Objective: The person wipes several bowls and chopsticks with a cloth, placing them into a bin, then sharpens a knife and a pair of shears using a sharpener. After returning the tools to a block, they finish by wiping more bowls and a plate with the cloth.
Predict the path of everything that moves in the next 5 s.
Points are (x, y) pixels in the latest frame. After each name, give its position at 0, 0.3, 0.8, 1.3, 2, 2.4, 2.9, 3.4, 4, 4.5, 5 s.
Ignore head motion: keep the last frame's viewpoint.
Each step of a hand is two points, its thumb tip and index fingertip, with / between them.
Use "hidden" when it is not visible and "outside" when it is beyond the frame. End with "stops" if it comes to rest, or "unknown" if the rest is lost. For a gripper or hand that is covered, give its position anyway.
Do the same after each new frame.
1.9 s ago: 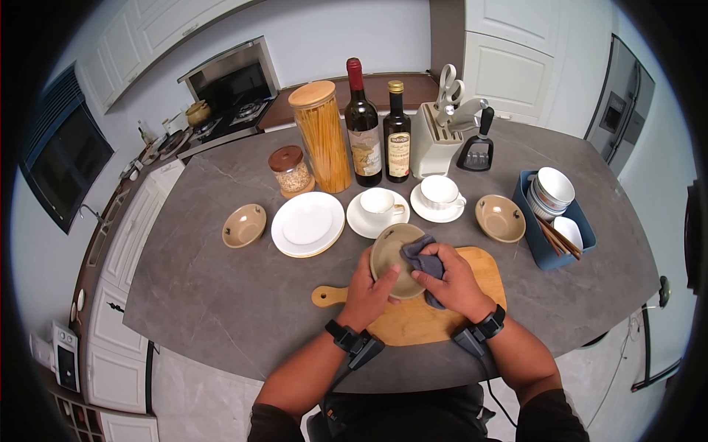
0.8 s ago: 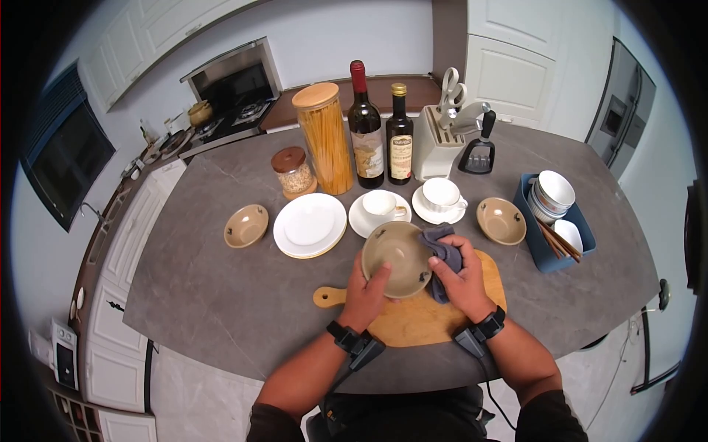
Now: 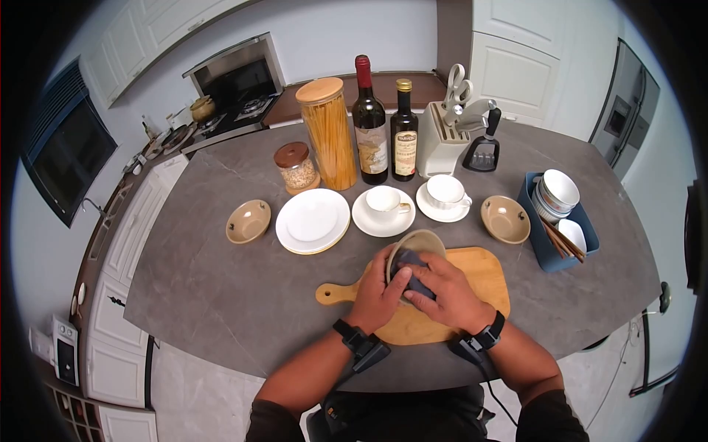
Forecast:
tan ceramic bowl: (416, 256) (416, 263) (382, 244) (400, 257) (493, 209) (511, 214) stops
dark gray cloth: (412, 274) (418, 295) (427, 292) (431, 303) (431, 303) (431, 303) (431, 303) (431, 303) (417, 303) stops
left hand: (407, 270)/(397, 247) (399, 264)/(398, 251) (351, 245)/(369, 238) (367, 251)/(381, 248) (375, 256)/(391, 252) (381, 257)/(394, 258) (383, 258)/(395, 261) (381, 258)/(393, 261) (337, 244)/(353, 258) (245, 241)/(257, 248) (231, 232)/(241, 243)
right hand: (410, 297)/(409, 268) (414, 303)/(420, 296) (421, 291)/(428, 285) (429, 259)/(436, 271) (508, 223)/(504, 240) (525, 226)/(523, 242) (523, 226)/(525, 244) (461, 263)/(475, 282) (413, 291)/(431, 290) (419, 285)/(435, 287) (421, 284)/(436, 287)

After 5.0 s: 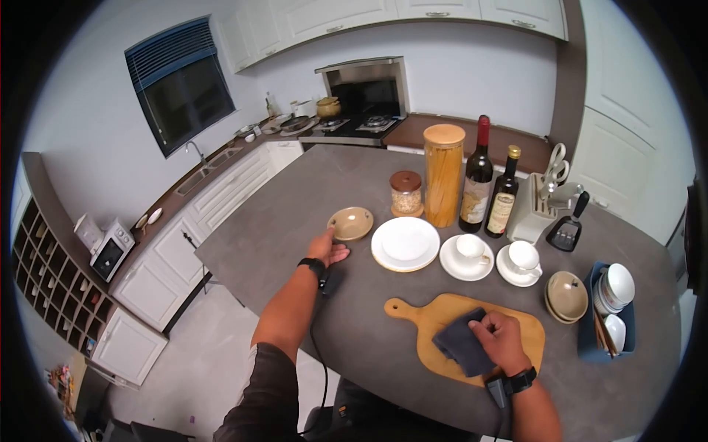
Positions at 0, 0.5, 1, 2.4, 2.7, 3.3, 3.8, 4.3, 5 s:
tan ceramic bowl: (351, 223) (343, 225) (369, 249) (471, 320) (471, 319) (474, 320) (468, 315) stops
dark gray cloth: (466, 341) (466, 341) (462, 343) (482, 318) (478, 325) (486, 337) (499, 314) (473, 334) (476, 334)
left hand: (333, 226)/(337, 239) (334, 238)/(338, 234) (354, 250)/(368, 247) (465, 316)/(481, 298) (465, 316)/(481, 298) (465, 312)/(480, 298) (454, 293)/(477, 297) (464, 316)/(471, 285) (463, 319)/(470, 287)
right hand: (474, 325)/(485, 332) (469, 330)/(483, 333) (465, 347)/(477, 332) (480, 328)/(489, 317) (463, 339)/(470, 314) (472, 369)/(461, 341) (491, 344)/(481, 331) (462, 356)/(459, 328) (467, 356)/(461, 330)

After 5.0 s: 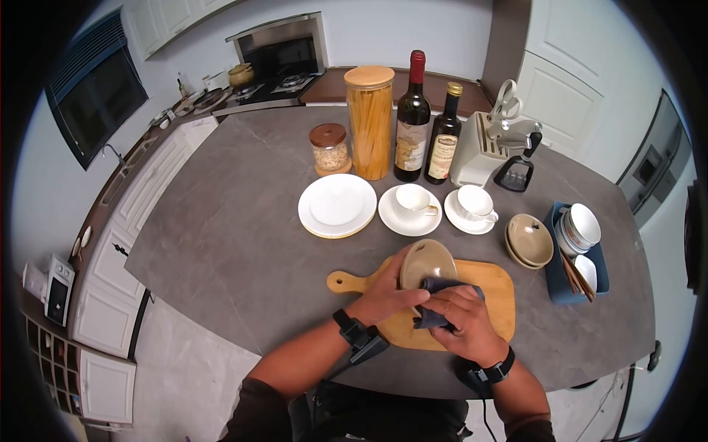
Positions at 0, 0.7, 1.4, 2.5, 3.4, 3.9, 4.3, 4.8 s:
tan ceramic bowl: (428, 275) (425, 276) (426, 271) (426, 270) (435, 278) (434, 291) (423, 269) (416, 260)
dark gray cloth: (442, 302) (443, 298) (446, 293) (446, 291) (481, 280) (476, 291) (449, 315) (457, 294)
left hand: (424, 288)/(423, 247) (410, 269)/(425, 254) (421, 282)/(423, 251) (418, 279)/(421, 250) (408, 268)/(427, 261) (414, 265)/(426, 263) (399, 253)/(407, 248) (390, 248)/(400, 247)
right hand: (438, 329)/(425, 302) (439, 327)/(426, 301) (439, 322)/(430, 296) (438, 321)/(432, 295) (479, 285)/(467, 252) (477, 282)/(455, 266) (465, 288)/(444, 274) (466, 291)/(459, 264)

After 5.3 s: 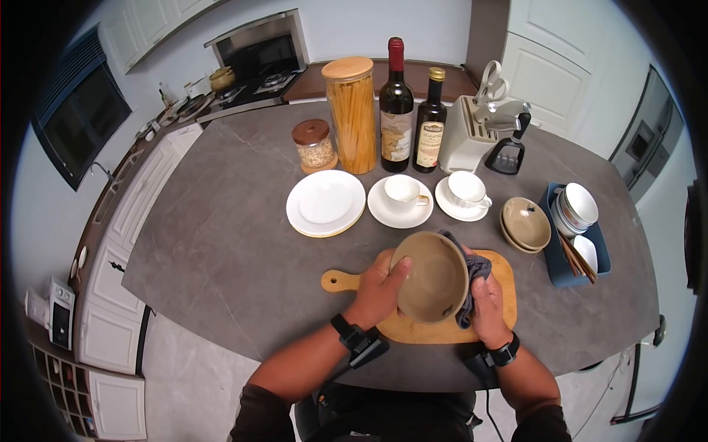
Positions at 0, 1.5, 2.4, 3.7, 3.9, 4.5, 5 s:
tan ceramic bowl: (428, 276) (425, 279) (437, 297) (524, 214) (533, 214) (529, 220) (531, 220)
dark gray cloth: (472, 277) (459, 308) hidden (424, 297) stops
left hand: (405, 256)/(414, 256) (404, 259)/(412, 258) (422, 269)/(433, 268) (409, 262)/(408, 267) (411, 265)/(406, 267) unknown
right hand: (476, 277)/(461, 249) (470, 274)/(446, 273) (443, 285)/(439, 274) (548, 225)/(542, 219) (555, 223)/(548, 220) (547, 230)/(546, 234) (545, 243)/(556, 241)

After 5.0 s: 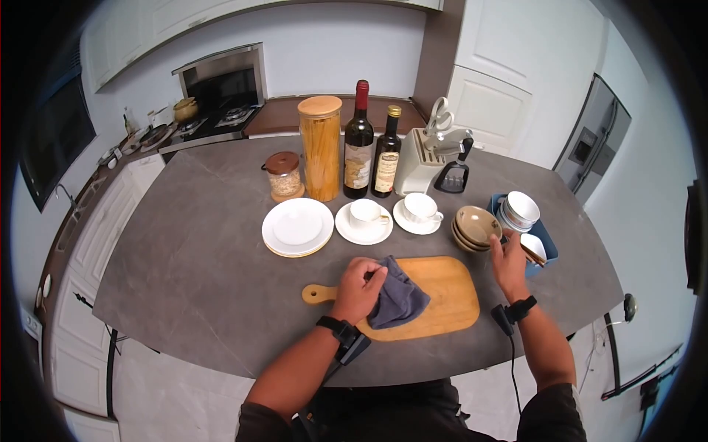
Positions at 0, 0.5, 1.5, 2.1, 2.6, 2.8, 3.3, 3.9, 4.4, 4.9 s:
tan ceramic bowl: (473, 238) (473, 238) (473, 238) (473, 238) (473, 238) (475, 233) (473, 233) (438, 212) (243, 242) (232, 240)
tan ceramic bowl: (478, 225) (478, 225) (478, 225) (478, 225) (478, 225) (478, 227) (475, 227) (436, 205) (237, 236) (227, 235)
tan ceramic bowl: (470, 245) (470, 245) (470, 245) (470, 245) (470, 245) (473, 240) (472, 240) (441, 219) (248, 248) (238, 245)
dark gray cloth: (397, 296) (395, 297) (423, 303) stops
left hand: (384, 271)/(380, 272) (383, 271)/(381, 270) (419, 277)/(412, 271) (459, 216)/(451, 226) (473, 231)/(464, 241) (473, 233)/(469, 239) (469, 234)/(467, 236) (429, 218)/(429, 213) (231, 256)/(232, 249) (223, 253)/(223, 250)
right hand: (493, 240)/(502, 237) (446, 266)/(449, 273) (444, 266)/(443, 268) (445, 273)/(446, 271) (443, 279)/(443, 272) (449, 274)/(447, 265) (450, 268)/(452, 264) (446, 268)/(444, 271) stops

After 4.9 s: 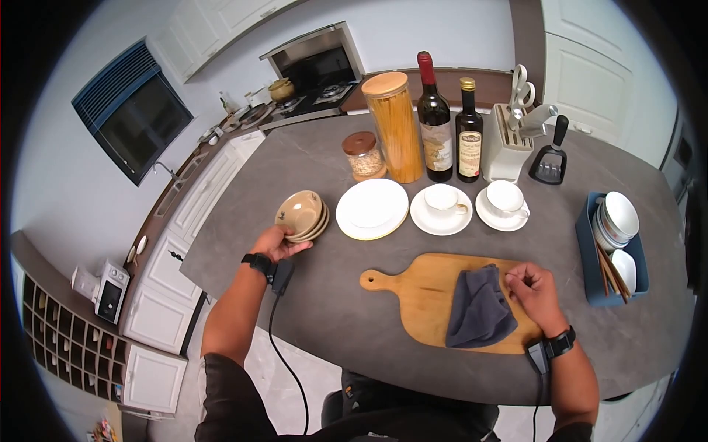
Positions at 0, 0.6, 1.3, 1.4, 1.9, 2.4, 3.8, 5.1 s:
tan ceramic bowl: (304, 218) (305, 202) stops
tan ceramic bowl: (299, 213) (299, 197) stops
tan ceramic bowl: (310, 223) (309, 208) stops
left hand: (292, 230)/(296, 227) (291, 210)/(296, 210) (329, 218)/(319, 221) (367, 241)/(354, 238) (438, 321)/(432, 310) (476, 359)/(481, 346) (444, 375)/(442, 368) (353, 218)/(342, 231)

